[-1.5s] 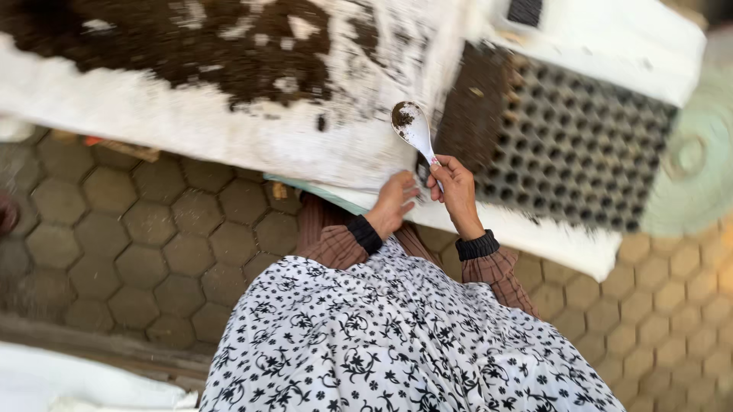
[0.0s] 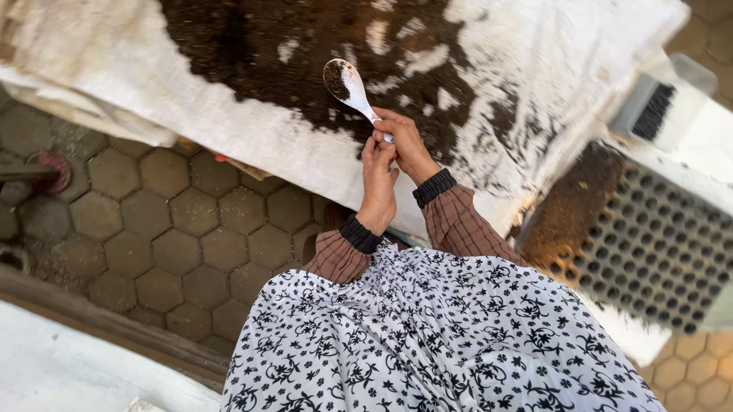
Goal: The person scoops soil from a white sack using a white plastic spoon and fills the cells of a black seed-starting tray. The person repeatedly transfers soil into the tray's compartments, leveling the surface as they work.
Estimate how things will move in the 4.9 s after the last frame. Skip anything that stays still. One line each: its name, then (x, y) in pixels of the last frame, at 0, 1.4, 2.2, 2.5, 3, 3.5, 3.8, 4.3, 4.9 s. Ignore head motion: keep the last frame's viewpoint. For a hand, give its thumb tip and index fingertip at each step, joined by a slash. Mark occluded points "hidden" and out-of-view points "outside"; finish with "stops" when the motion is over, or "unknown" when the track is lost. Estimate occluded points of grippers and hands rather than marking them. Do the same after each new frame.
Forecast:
white plastic spoon: (355, 97) (552, 291) (553, 284) (540, 242) (406, 106) (382, 58) (373, 100) (464, 167) (554, 311)
left hand: (389, 149)/(376, 135) (502, 264)/(491, 256) (501, 264)/(489, 258) (492, 256)/(489, 257) (408, 169)/(420, 166) (351, 143)/(358, 141) (362, 138)/(367, 135) (444, 190)/(449, 183) (489, 285)/(486, 281)
right hand: (378, 121)/(370, 108) (542, 319)/(548, 306) (544, 315)/(552, 302) (533, 276)/(537, 260) (419, 138)/(419, 119) (399, 84)/(396, 73) (387, 124)/(384, 113) (470, 201)/(465, 185) (542, 336)/(546, 320)

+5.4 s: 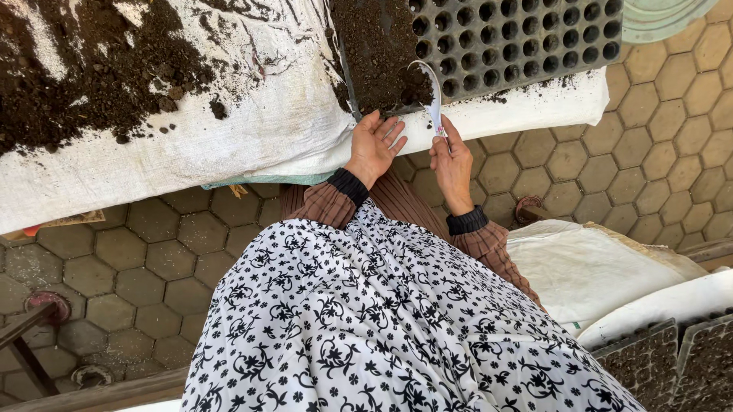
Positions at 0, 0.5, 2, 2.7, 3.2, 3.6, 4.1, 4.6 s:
white plastic spoon: (433, 102) (436, 92) (394, 50) (20, 91) outside outside (174, 50) outside
left hand: (375, 113)/(384, 117) (379, 119)/(382, 118) (368, 119)/(376, 120) (116, 114)/(126, 111) outside/(24, 134) outside (221, 87)/(224, 71) (416, 98)/(413, 87)
right hand: (437, 139)/(441, 115) (445, 130)/(450, 108) (414, 81)/(408, 68) (68, 103)/(62, 94) outside outside (213, 72)/(206, 60) (441, 29)/(441, 5)

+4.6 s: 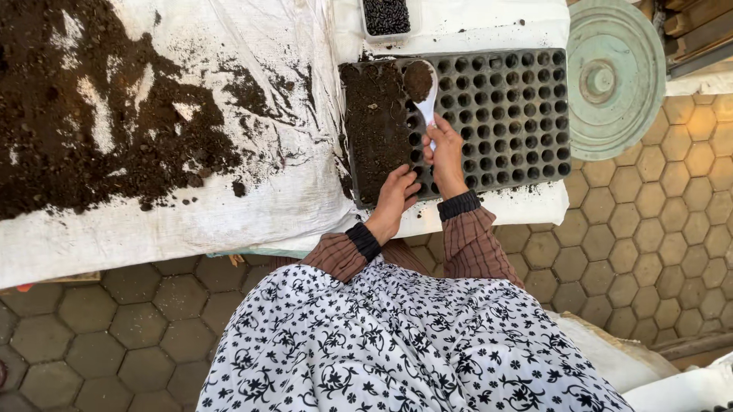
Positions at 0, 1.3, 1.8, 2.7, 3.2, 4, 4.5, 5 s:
white plastic spoon: (425, 98) (428, 89) (427, 85) (238, 122) outside (15, 160) (286, 135) (450, 127)
left hand: (411, 175)/(408, 167) (383, 196)/(382, 189) (382, 195)/(381, 189) (280, 169)/(292, 161) (70, 191)/(80, 179) (46, 182)/(55, 171) (294, 177)/(298, 166) (377, 203)/(372, 193)
right hand: (431, 128)/(430, 112) (431, 118)/(434, 98) (433, 119)/(437, 98) (269, 147)/(264, 132) (39, 153)/(26, 143) (56, 172)/(50, 162) (310, 162)/(308, 145) (455, 158)/(452, 141)

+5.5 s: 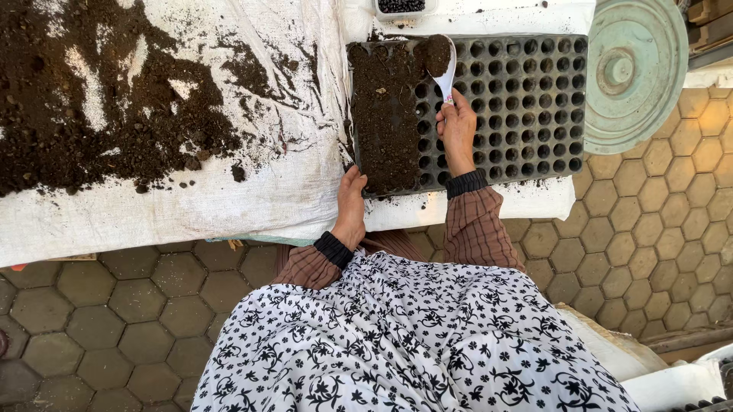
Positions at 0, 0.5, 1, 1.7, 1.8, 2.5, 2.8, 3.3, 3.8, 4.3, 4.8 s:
white plastic spoon: (443, 73) (446, 101) (445, 106) (435, 82) (433, 75) (243, 87) (11, 121) outside (48, 125) (369, 109) (437, 132)
left hand: (363, 179)/(357, 168) (361, 180)/(355, 170) (362, 180)/(355, 169) (360, 181)/(354, 171) (359, 182)/(352, 171) (272, 153)/(282, 139) (94, 151)/(95, 135) (8, 178)/(30, 174) (102, 171)/(114, 156) (330, 189)/(322, 174) (350, 191)/(343, 179)
right hand: (446, 107)/(452, 87) (450, 133)/(452, 114) (449, 141)/(452, 121) (443, 115)/(444, 96) (443, 105)/(442, 89) (276, 119)/(273, 110) (57, 134)/(50, 124) (16, 159)/(11, 147) (92, 142)/(86, 131) (384, 146)/(380, 127) (441, 165)/(442, 147)

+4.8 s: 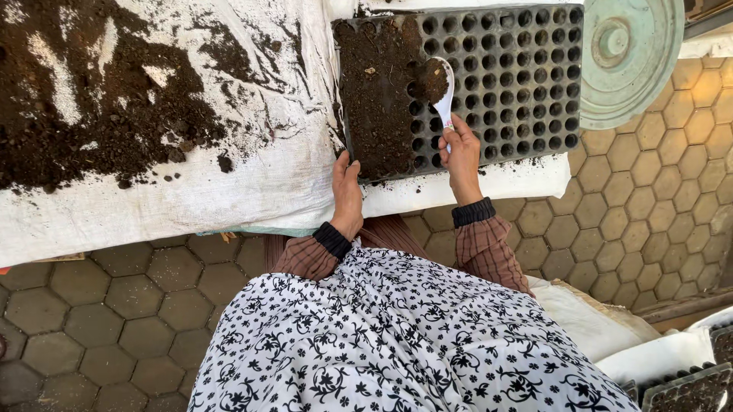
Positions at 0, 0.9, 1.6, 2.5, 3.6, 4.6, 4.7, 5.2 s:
white plastic spoon: (442, 97) (438, 87) (435, 79) (427, 126) (113, 114) (35, 186) (53, 170) (332, 113)
left hand: (355, 163)/(347, 152) (356, 166)/(348, 154) (357, 168)/(347, 156) (355, 167)/(347, 155) (183, 153)/(196, 137) (81, 200)/(84, 191) (113, 191)/(114, 178) (347, 174)/(342, 158)
right hand: (447, 131)/(447, 113) (443, 123)/(446, 103) (442, 119)/(448, 97) (443, 156)/(438, 142) (161, 135)/(159, 128) (68, 187)/(68, 180) (92, 174)/(88, 165) (362, 144)/(354, 127)

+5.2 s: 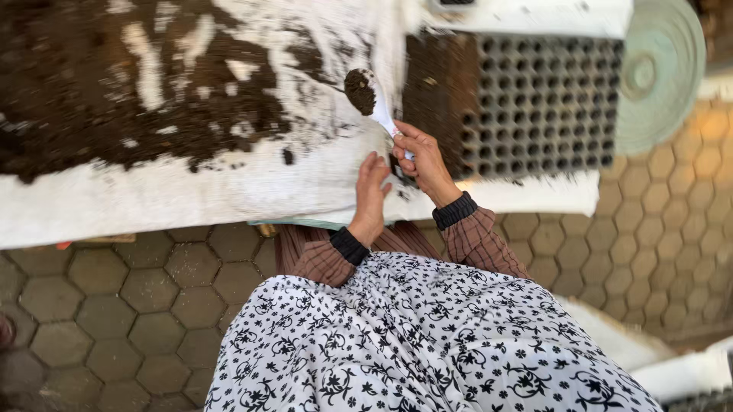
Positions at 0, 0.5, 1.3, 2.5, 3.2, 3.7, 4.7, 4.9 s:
white plastic spoon: (374, 108) (487, 142) (482, 146) (433, 108) (51, 120) (36, 117) (397, 145) (465, 160)
left hand: (382, 167)/(375, 152) (401, 175)/(390, 164) (399, 174)/(386, 165) (387, 170)/(379, 161) (111, 149)/(119, 141) (97, 141)/(106, 140) (385, 196)/(374, 176) (404, 201)/(387, 184)
right hand: (400, 138)/(393, 123) (492, 172)/(490, 156) (484, 178)/(488, 159) (445, 143)/(442, 130) (91, 132)/(88, 122) (80, 124)/(64, 113) (417, 175)/(409, 159) (474, 191)/(469, 175)

